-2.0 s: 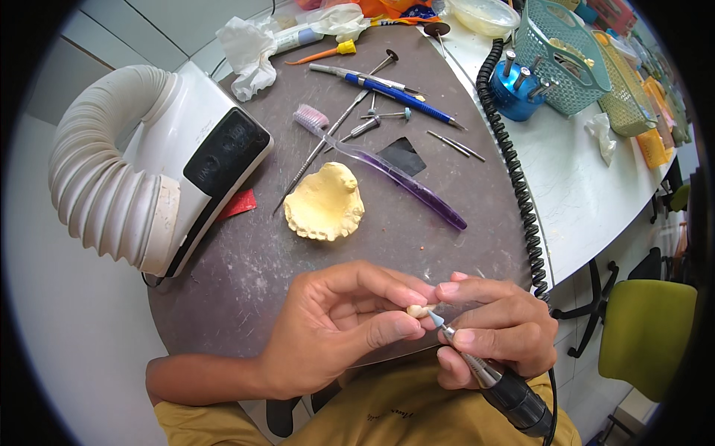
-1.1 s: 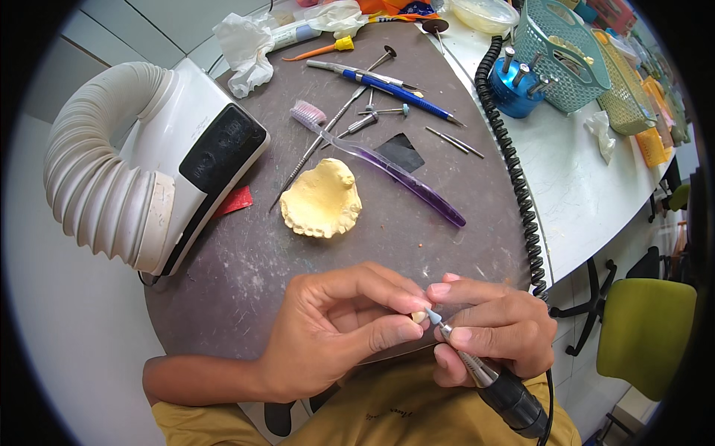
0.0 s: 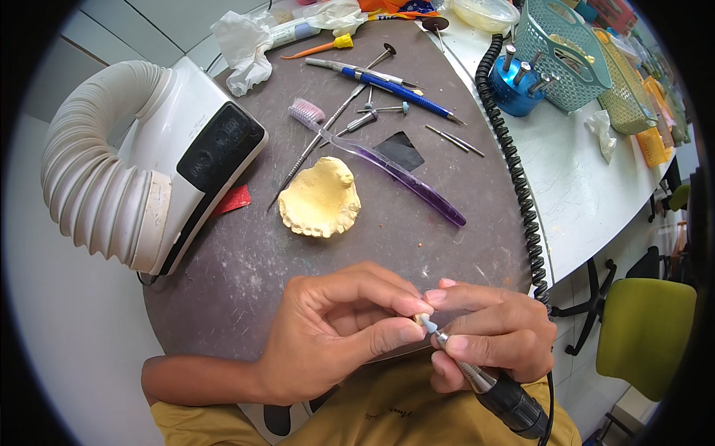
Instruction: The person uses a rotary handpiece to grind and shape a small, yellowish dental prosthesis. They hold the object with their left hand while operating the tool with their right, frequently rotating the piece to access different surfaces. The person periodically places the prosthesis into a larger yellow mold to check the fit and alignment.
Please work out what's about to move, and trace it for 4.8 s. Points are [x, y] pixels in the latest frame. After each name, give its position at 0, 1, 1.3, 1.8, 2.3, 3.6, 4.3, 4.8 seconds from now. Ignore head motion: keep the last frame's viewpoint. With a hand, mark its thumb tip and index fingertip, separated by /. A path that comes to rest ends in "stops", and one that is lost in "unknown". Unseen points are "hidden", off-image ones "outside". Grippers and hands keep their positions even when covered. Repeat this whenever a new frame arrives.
small yellowish dental prosthesis: [420, 319] [420, 317] [421, 317] [421, 313] [420, 309] [407, 303] stops
blue cone grinding bur: [429, 326] [428, 330] [429, 330] [442, 316] [446, 313] [425, 316] stops
left hand: [414, 334]/[419, 310] [414, 333]/[420, 309] [413, 332]/[419, 309] [413, 329]/[416, 303] [409, 320]/[406, 293] [404, 317]/[390, 285] stops
right hand: [423, 357]/[448, 335] [421, 360]/[448, 342] [420, 360]/[448, 340] [425, 350]/[462, 326] [428, 350]/[462, 328] [417, 354]/[442, 332] unknown

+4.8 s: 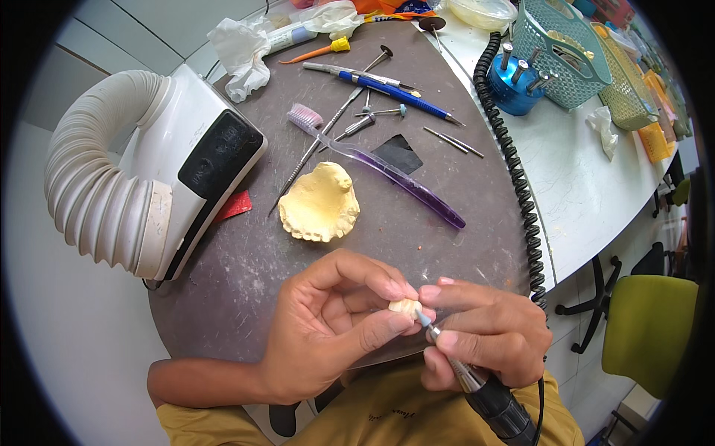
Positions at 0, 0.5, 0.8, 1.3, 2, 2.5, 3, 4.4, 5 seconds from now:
small yellowish dental prosthesis: [404, 307] [405, 305] [407, 306] [410, 309] [347, 274] [353, 282] [347, 288] [330, 252] [328, 244]
black and silver rotary handpiece: [485, 392] [488, 388] [486, 390] [513, 391] [507, 201] [463, 137] stops
purple toothbrush: [378, 165] [378, 165] [378, 165] [378, 165] [378, 165] [360, 145] [498, 269] [349, 123] [343, 126]
blue cone grinding bur: [423, 319] [430, 314] [424, 317] [444, 324] hidden hidden hidden hidden hidden
left hand: [401, 319]/[386, 290] [396, 325]/[391, 292] [406, 325]/[388, 293] [408, 325]/[399, 296] [337, 279]/[350, 256] [331, 275]/[355, 259] [329, 280]/[349, 267] [326, 272]/[338, 232] [304, 248]/[307, 233]
right hand: [414, 357]/[438, 336] [418, 347]/[442, 328] [416, 353]/[441, 332] [437, 349]/[464, 336] [509, 235]/[523, 173] [412, 164]/[401, 132] [523, 255]/[492, 224] [380, 113]/[352, 90] [360, 245]/[334, 227]

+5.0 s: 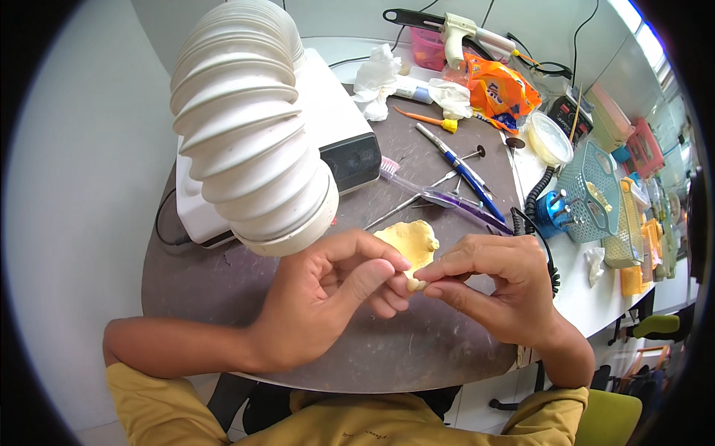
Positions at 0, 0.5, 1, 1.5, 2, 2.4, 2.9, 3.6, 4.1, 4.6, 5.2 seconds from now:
small yellowish dental prosthesis: [414, 283] [444, 273] [435, 267] [432, 277] [427, 276] [426, 276] [427, 285] [424, 290] stops
yellow dental mold: [409, 245] [412, 251] [410, 279] [408, 280] [408, 280] [407, 280] [403, 291] [404, 297] [408, 299] [412, 297] [413, 299]
left hand: [397, 280]/[399, 268] [388, 291]/[403, 266] [401, 302]/[405, 244] [400, 303]/[405, 244] [401, 302]/[403, 243] [400, 303]/[403, 245] [400, 317]/[418, 273] [396, 328]/[411, 279] stops
right hand: [435, 293]/[426, 273] [455, 278]/[440, 263] [451, 276]/[444, 257] [448, 289]/[441, 273] [436, 306]/[440, 264] [432, 304]/[441, 268] [433, 304]/[444, 259] [431, 318]/[438, 268] [433, 314]/[441, 272] stops

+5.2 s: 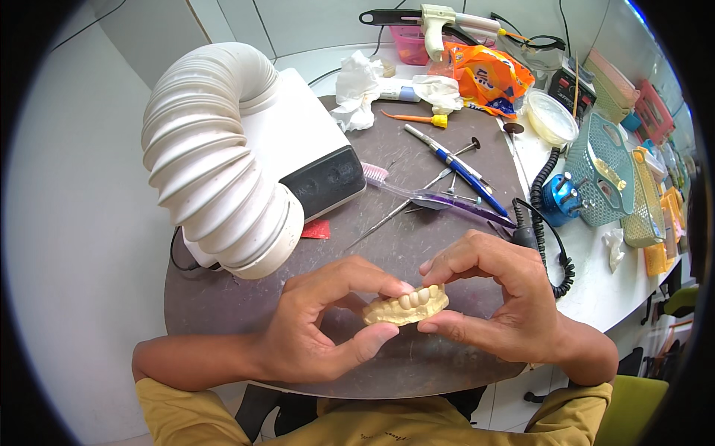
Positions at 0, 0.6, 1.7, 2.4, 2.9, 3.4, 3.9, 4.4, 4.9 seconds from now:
small yellowish dental prosthesis: [414, 298] [415, 304] [411, 302] [411, 302] [417, 304] [424, 287] [428, 295] [421, 282] [421, 294]
black and silver rotary handpiece: [524, 241] [524, 241] [524, 241] [524, 241] [524, 241] [529, 274] [609, 301] [671, 338] [579, 330]
yellow dental mold: [406, 307] [395, 310] [390, 306] [391, 294] [410, 295] [406, 297] [410, 304] [414, 269] [403, 272]
blue cone grinding bur: hidden hidden hidden hidden [530, 363] [586, 390] [634, 410] hidden [652, 232]
left hand: [391, 336]/[399, 289] [391, 345]/[395, 297] [392, 347]/[383, 294] [394, 334]/[387, 299] [393, 333]/[388, 297] [386, 310]/[402, 269] [397, 318]/[411, 281] [399, 297]/[422, 271] [544, 383]/[559, 340]
right hand: [428, 321]/[433, 280] [427, 322]/[428, 279] [429, 317]/[424, 275] [430, 319]/[425, 288] [535, 249]/[533, 234] [547, 310]/[521, 301] [596, 312]/[620, 287] [654, 377]/[672, 283] [602, 360]/[564, 303]

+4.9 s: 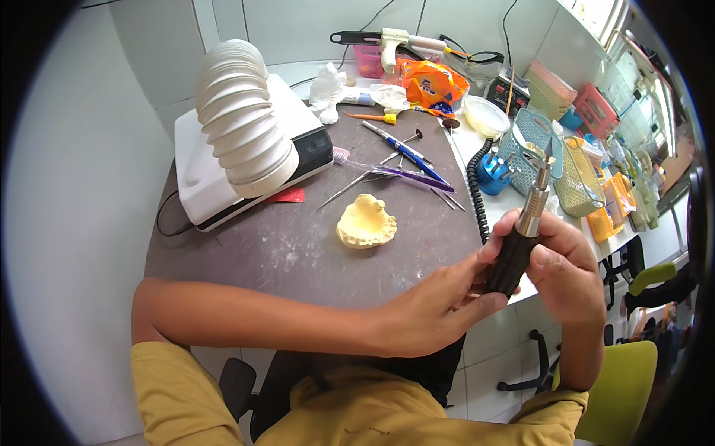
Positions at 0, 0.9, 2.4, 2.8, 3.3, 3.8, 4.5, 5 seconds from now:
small yellowish dental prosthesis: [380, 237] [380, 237] [380, 237] [380, 237] [380, 237] [380, 237] [383, 227] [385, 220]
black and silver rotary handpiece: [518, 245] [475, 246] [470, 241] [473, 242] [470, 237] [469, 236] [494, 144] [439, 206]
dark cutting disc on mandrel: [419, 134] [419, 134] [451, 125] [453, 131] [450, 145] [447, 150] [486, 59] [401, 189]
left hand: [504, 301]/[507, 269] [485, 294]/[477, 280] [484, 290]/[476, 275] [484, 292]/[471, 285] [484, 285]/[474, 278] [481, 288]/[476, 272] [414, 270]/[433, 224] [362, 237]/[366, 197]
right hand: [542, 247]/[496, 220] [431, 148]/[450, 154] [459, 135]/[461, 129] [461, 142]/[464, 133] [458, 156]/[459, 148] [456, 222]/[468, 220] [483, 122]/[465, 132] [414, 230]/[404, 205]

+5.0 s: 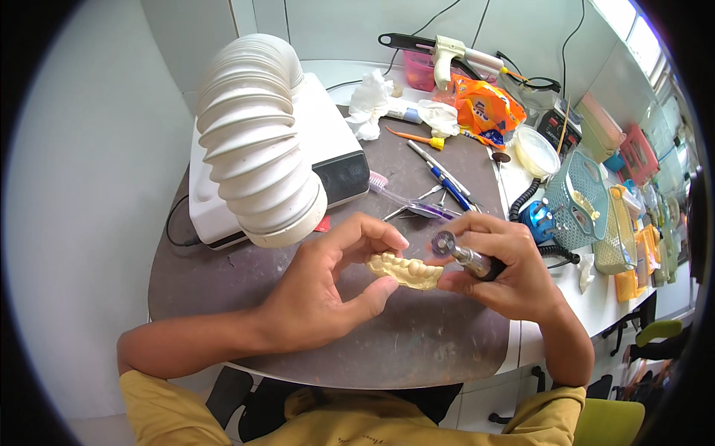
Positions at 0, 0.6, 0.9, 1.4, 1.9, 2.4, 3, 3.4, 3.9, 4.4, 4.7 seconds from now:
small yellowish dental prosthesis: [419, 269] [398, 258] [404, 287] [401, 277] [403, 269] [402, 263] [400, 262] [413, 297] [413, 289] [419, 303] [418, 306]
black and silver rotary handpiece: [480, 264] [483, 279] [489, 271] [492, 280] [487, 280] [478, 267] [473, 244] [471, 297] [472, 288] [468, 301] [466, 301]
yellow dental mold: [406, 271] [409, 263] [415, 272] [419, 269] [419, 288] [416, 287] [420, 271] [421, 262] stops
dark cutting disc on mandrel: [444, 242] [470, 268] [480, 256] [481, 277] [465, 270] [444, 238] [435, 212] [434, 309] [450, 293] [445, 315] [441, 315]
left hand: [390, 288]/[402, 243] [382, 255]/[418, 247] [388, 268]/[422, 243] [402, 290]/[406, 247] [398, 281]/[397, 268] [397, 269]/[393, 263] [392, 272]/[389, 252] [405, 306]/[412, 286] [404, 295]/[411, 281] [405, 310]/[399, 294] [406, 311]/[397, 297]
right hand: [448, 284]/[442, 256] [427, 287]/[441, 256] [436, 283]/[442, 247] [446, 283]/[449, 252] [438, 289]/[449, 268] [436, 285]/[446, 271] [444, 248]/[451, 226] [438, 307]/[442, 284] [436, 307]/[456, 279] [416, 338]/[469, 298] [416, 338]/[469, 299]

